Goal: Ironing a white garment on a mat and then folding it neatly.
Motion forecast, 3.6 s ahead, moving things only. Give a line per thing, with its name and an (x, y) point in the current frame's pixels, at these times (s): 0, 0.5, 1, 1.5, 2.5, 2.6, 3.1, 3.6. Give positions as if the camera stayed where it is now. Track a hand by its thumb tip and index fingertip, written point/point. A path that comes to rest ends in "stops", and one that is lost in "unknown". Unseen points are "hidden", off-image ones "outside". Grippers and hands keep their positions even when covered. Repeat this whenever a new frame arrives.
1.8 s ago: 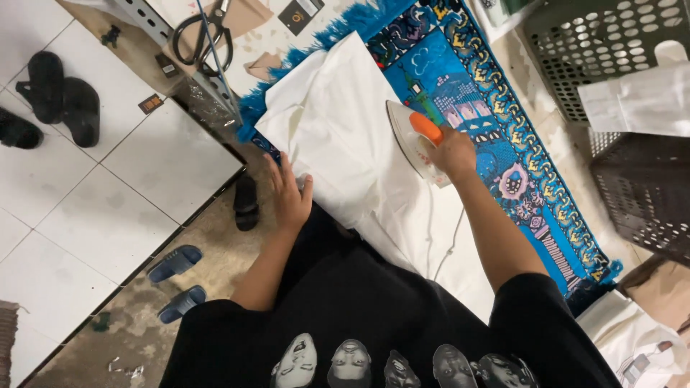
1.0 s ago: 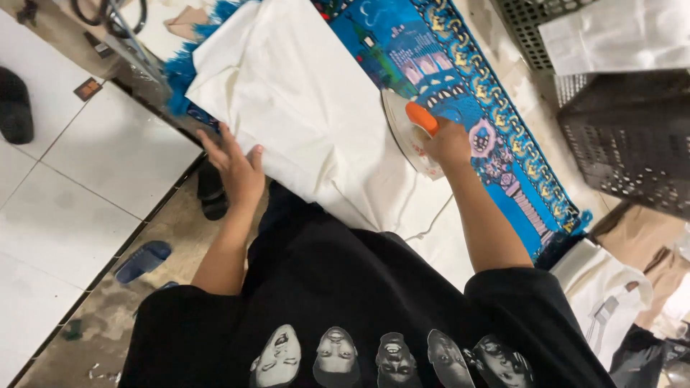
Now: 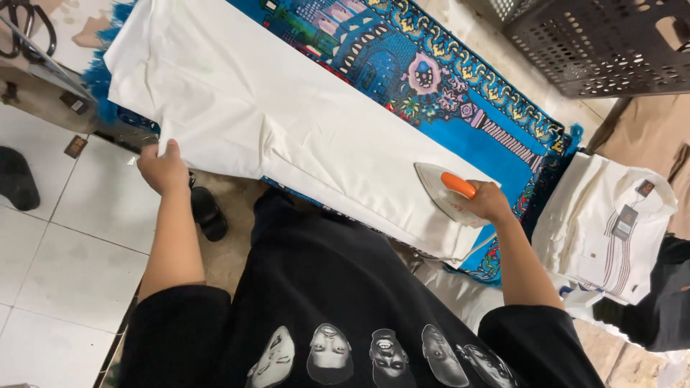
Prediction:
iron with orange handle: (451, 193) (461, 194) (501, 219) (351, 148) (343, 147) (365, 154) (309, 122) (304, 132)
white long-sleeved garment: (291, 129) (311, 117) stops
left hand: (170, 140)/(163, 146) (302, 168)/(313, 142) (299, 162)/(302, 133) (284, 157)/(287, 135) (279, 155)/(274, 132) (278, 153)/(274, 131) (274, 151)/(268, 130) (269, 149)/(262, 133)
right hand: (458, 199)/(463, 188) (464, 202)/(480, 194) (508, 223)/(514, 224) (354, 155)/(361, 149) (353, 161)/(356, 143) (377, 170)/(379, 151) (317, 135)/(321, 121) (313, 142)/(318, 132)

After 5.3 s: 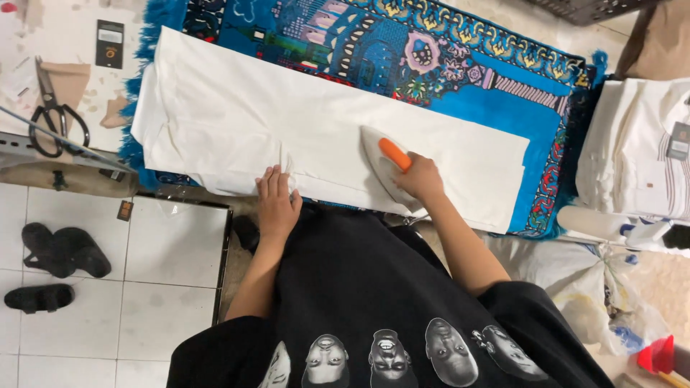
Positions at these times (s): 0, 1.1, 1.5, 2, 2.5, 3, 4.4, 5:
iron with orange handle: (389, 165) (527, 179) (550, 172) (500, 151) (626, 191) (625, 216) (546, 199) (546, 199)
left hand: (299, 189)/(292, 172) (301, 190)/(294, 173) (301, 192)/(293, 175) (297, 196)/(290, 177) (297, 206)/(286, 187) (306, 232)/(289, 230) (230, 232)/(232, 216) (237, 196)/(238, 211)
right hand: (397, 179)/(400, 165) (495, 191)/(496, 184) (524, 171)/(530, 172) (460, 162)/(465, 151) (552, 192)/(562, 191) (545, 205)/(548, 209) (331, 225)/(339, 210) (291, 231)/(303, 244)

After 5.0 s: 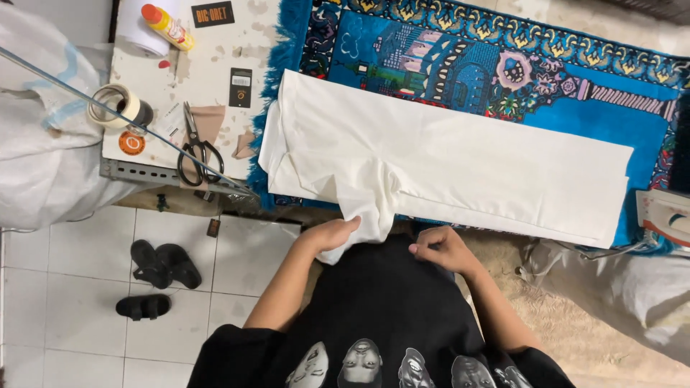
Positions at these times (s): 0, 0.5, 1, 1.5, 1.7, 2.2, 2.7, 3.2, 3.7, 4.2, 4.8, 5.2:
white long-sleeved garment: (437, 164) (436, 158) (436, 167) (428, 167) (424, 169) (421, 168) (424, 168) (424, 168) (434, 168) (440, 166) (429, 173) (429, 173)
left hand: (364, 216)/(352, 229) (374, 170)/(397, 175) (434, 192)/(434, 180) (302, 153)/(308, 135) (300, 128)/(299, 128) (349, 127)/(337, 101) (397, 192)/(377, 152) (332, 147)/(314, 122) (356, 161)/(344, 147) (286, 108)/(282, 106) (357, 154)/(340, 128) (354, 152)/(329, 127)
right hand: (412, 248)/(422, 260) (392, 235)/(423, 208) (455, 212)/(463, 194) (515, 206)/(517, 197) (534, 188)/(543, 178) (530, 172)/(545, 162) (496, 182)/(512, 165) (490, 182)/(507, 166) (398, 204)/(408, 183) (398, 210)/(393, 197) (408, 206)/(421, 181) (412, 204)/(427, 179)

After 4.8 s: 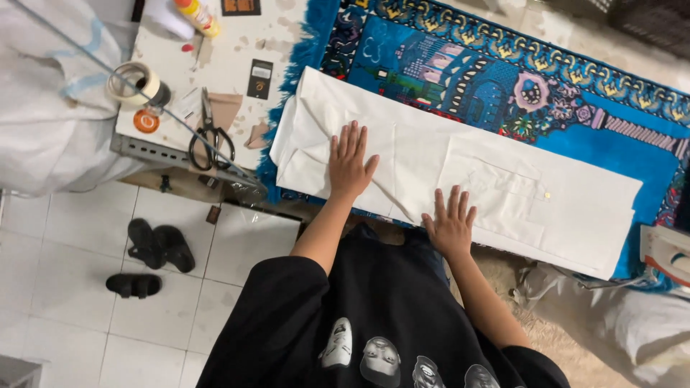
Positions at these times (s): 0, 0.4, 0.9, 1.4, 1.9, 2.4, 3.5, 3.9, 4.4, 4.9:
white spray bottle: hidden hidden hidden outside outside hidden (422, 226) (522, 308) (626, 364) outside
left hand: (378, 155)/(364, 127) (375, 153)/(353, 125) (419, 191)/(419, 158) (408, 201)/(409, 176) (402, 242)/(401, 216) (393, 235)/(388, 211) (306, 182)/(309, 177) (356, 199)/(360, 186) (405, 223)/(400, 192) (421, 242)/(427, 223)
right hand: (423, 213)/(438, 190) (427, 212)/(444, 189) (492, 205)/(513, 189) (602, 296)/(621, 301) outside unknown

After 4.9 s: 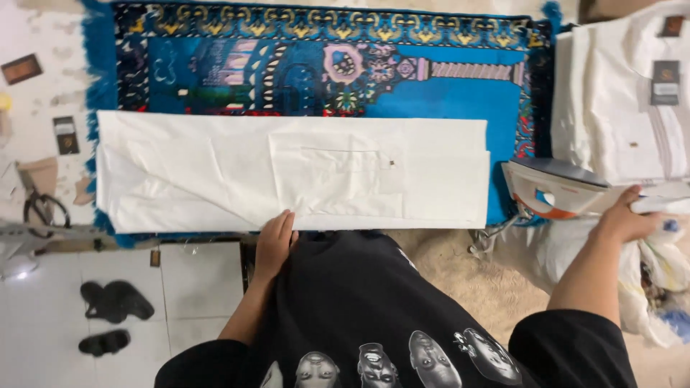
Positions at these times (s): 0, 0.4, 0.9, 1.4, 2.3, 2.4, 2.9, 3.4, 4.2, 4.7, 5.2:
iron with orange handle: (555, 191) (555, 191) (521, 199) (235, 187) (218, 174) (201, 160) (266, 168) (275, 169) (219, 162) (366, 241) (456, 276)
white spray bottle: (638, 202) (592, 202) stops
left hand: (294, 233)/(290, 214) (288, 240)/(280, 224) (235, 231)/(224, 218) (158, 214)/(152, 201) (184, 191)/(170, 172) (182, 190)/(170, 168) (202, 189)/(190, 167) (205, 188)/(191, 168) (194, 190)/(177, 166) (267, 194)/(254, 164) (286, 208)/(286, 182)
right hand: (642, 183)/(653, 199) (604, 240)/(616, 231) (519, 206)/(520, 204) (239, 191)/(247, 170) (215, 172)/(234, 164) (198, 160)/(218, 154) (262, 164)/(284, 165) (274, 162)/(295, 168) (213, 159)/(235, 159) (367, 240)/(386, 246) (463, 270)/(468, 279)

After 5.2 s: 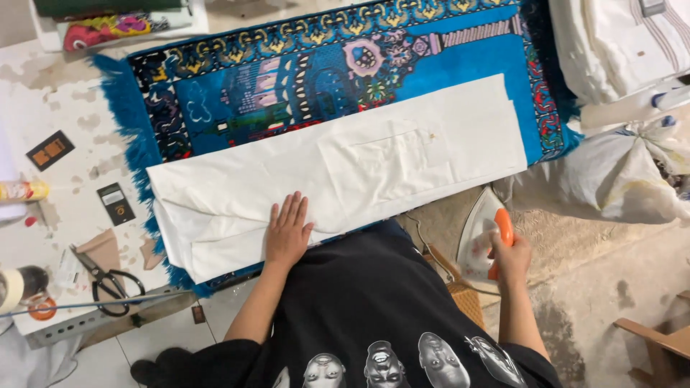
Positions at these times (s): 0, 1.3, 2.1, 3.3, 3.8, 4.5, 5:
iron with orange handle: (487, 237) (565, 136) stops
white long-sleeved garment: (343, 175) (335, 181) (288, 202) (290, 184) (297, 189) (319, 190) (312, 190)
left hand: (313, 224)/(306, 198) (311, 235)/(293, 211) (253, 235)/(237, 239) (272, 246)/(262, 218) (232, 180)/(221, 154) (241, 188)/(236, 171) (222, 166)/(229, 170)
right hand: (492, 230)/(497, 237) (416, 153)/(438, 144) (159, 220)/(129, 211) (252, 120)/(244, 110) (241, 146)/(232, 141) (253, 146)/(242, 144) (250, 153)/(243, 146)

